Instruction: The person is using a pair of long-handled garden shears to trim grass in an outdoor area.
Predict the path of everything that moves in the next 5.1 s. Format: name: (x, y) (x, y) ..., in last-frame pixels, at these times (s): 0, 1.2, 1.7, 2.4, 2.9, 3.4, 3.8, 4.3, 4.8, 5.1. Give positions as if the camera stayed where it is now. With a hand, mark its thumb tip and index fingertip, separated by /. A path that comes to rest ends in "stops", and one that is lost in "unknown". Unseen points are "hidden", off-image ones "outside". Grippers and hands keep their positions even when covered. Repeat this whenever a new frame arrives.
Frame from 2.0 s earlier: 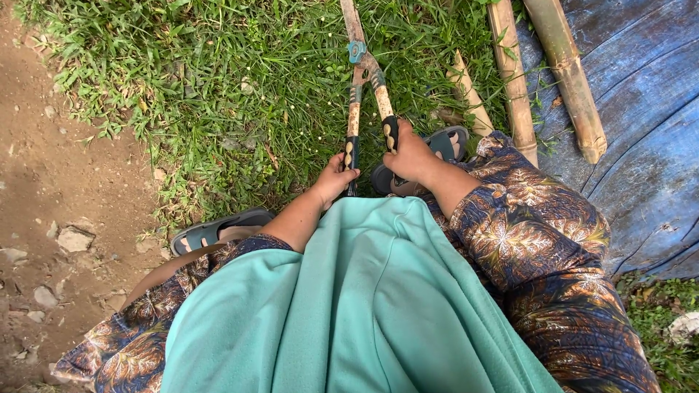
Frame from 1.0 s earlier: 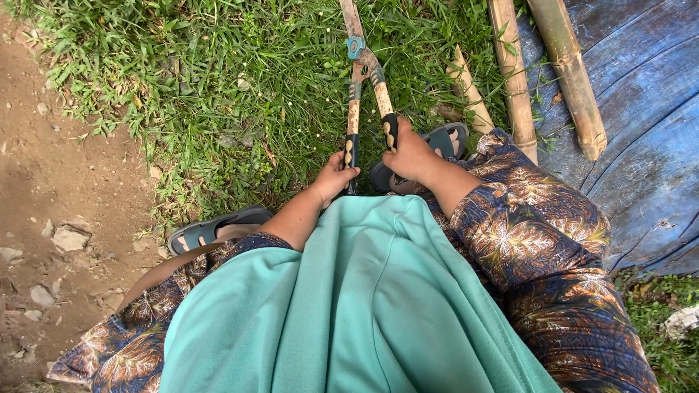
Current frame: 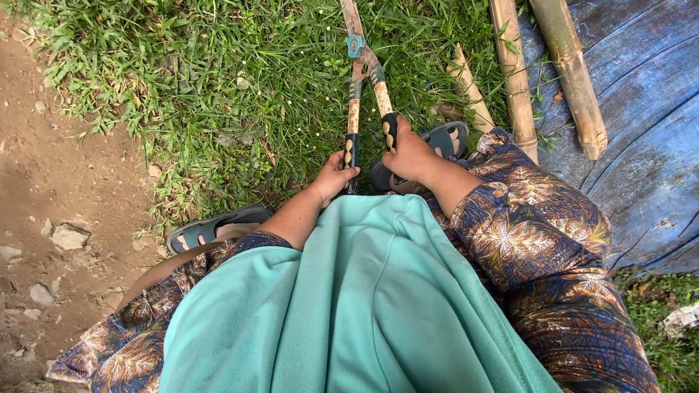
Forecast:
left hand: (357, 168)/(348, 152) (358, 168)/(349, 152) (358, 169)/(349, 153) (353, 162)/(341, 152) (352, 161)/(341, 150) (355, 162)/(342, 150) (354, 161)/(341, 149) (350, 160)/(340, 148) (350, 160)/(338, 147) (351, 161)/(337, 142)
right hand: (388, 152)/(402, 119) (387, 154)/(401, 120) (387, 155)/(401, 121) (378, 148)/(391, 117) (378, 147)/(390, 116) (382, 146)/(394, 117) (384, 144)/(394, 116) (384, 144)/(392, 117) (383, 144)/(391, 116) (397, 139)/(405, 110)

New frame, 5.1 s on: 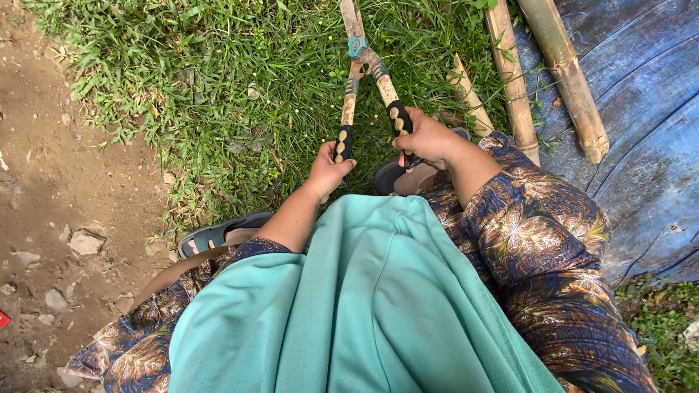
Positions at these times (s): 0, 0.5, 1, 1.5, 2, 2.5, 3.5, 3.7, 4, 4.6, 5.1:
long-handled garden shears: (360, 58) (358, 53) (361, 62) (362, 61) (357, 64) (377, 61) (345, 69) (345, 86) (338, 70) (320, 69) (311, 81)
left hand: (356, 164)/(342, 148) (353, 167)/(338, 147) (346, 172)/(334, 151) (338, 166)/(328, 146) (332, 167)/(318, 143) (281, 163)/(279, 125) (298, 188)/(282, 160) (334, 179)/(317, 164) (307, 180)/(295, 157) (292, 173)/(276, 153) (315, 181)/(296, 164)
right hand: (398, 140)/(406, 114) (401, 137)/(408, 110) (383, 149)/(394, 122) (369, 153)/(384, 126) (371, 147)/(381, 126) (442, 157)/(436, 130) (422, 145)/(413, 116) (369, 164)/(384, 131) (396, 151)/(399, 115) (380, 154)/(384, 126) (347, 165)/(356, 138)

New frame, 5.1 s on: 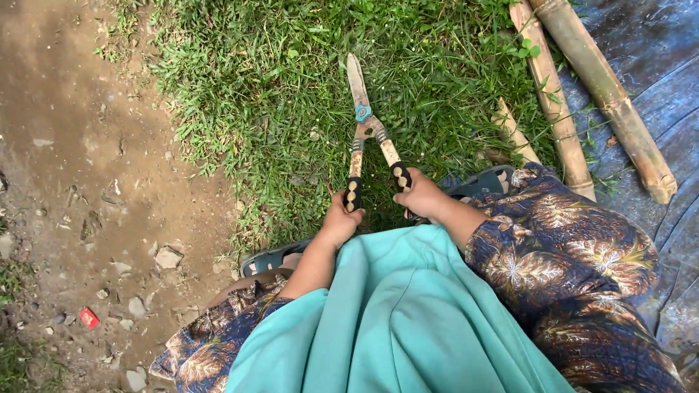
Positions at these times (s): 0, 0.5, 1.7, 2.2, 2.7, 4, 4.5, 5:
long-handled garden shears: (366, 123) (396, 115) (410, 101) (401, 108) stops
left hand: (364, 210)/(347, 194) (379, 206)/(365, 186) (359, 190)/(348, 162) (378, 194)/(363, 170) (386, 198)/(371, 175) (375, 191)/(359, 163) (388, 194)/(371, 168) (387, 197)/(371, 171)
right hand: (394, 197)/(403, 173) (445, 183)/(451, 161) (483, 168)/(483, 147) (434, 181)/(445, 159) (419, 185)/(435, 164) (440, 175)/(445, 156) (419, 185)/(435, 163) (422, 181)/(434, 163)

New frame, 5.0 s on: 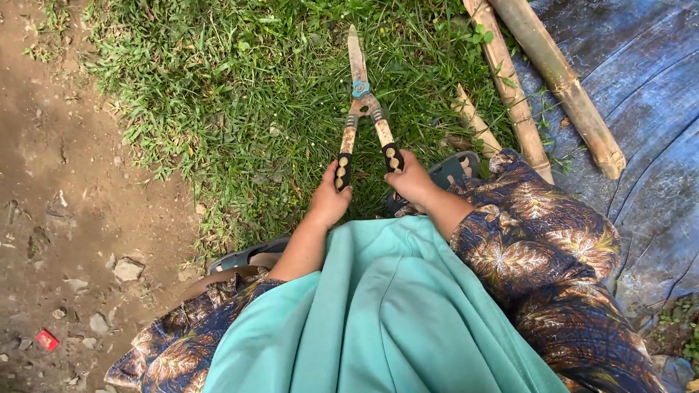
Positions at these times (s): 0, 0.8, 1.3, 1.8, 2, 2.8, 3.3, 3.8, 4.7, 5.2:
left hand: (353, 191)/(336, 166) (350, 185)/(335, 160) (353, 192)/(338, 163) (339, 183)/(324, 157) (354, 192)/(339, 164) stops

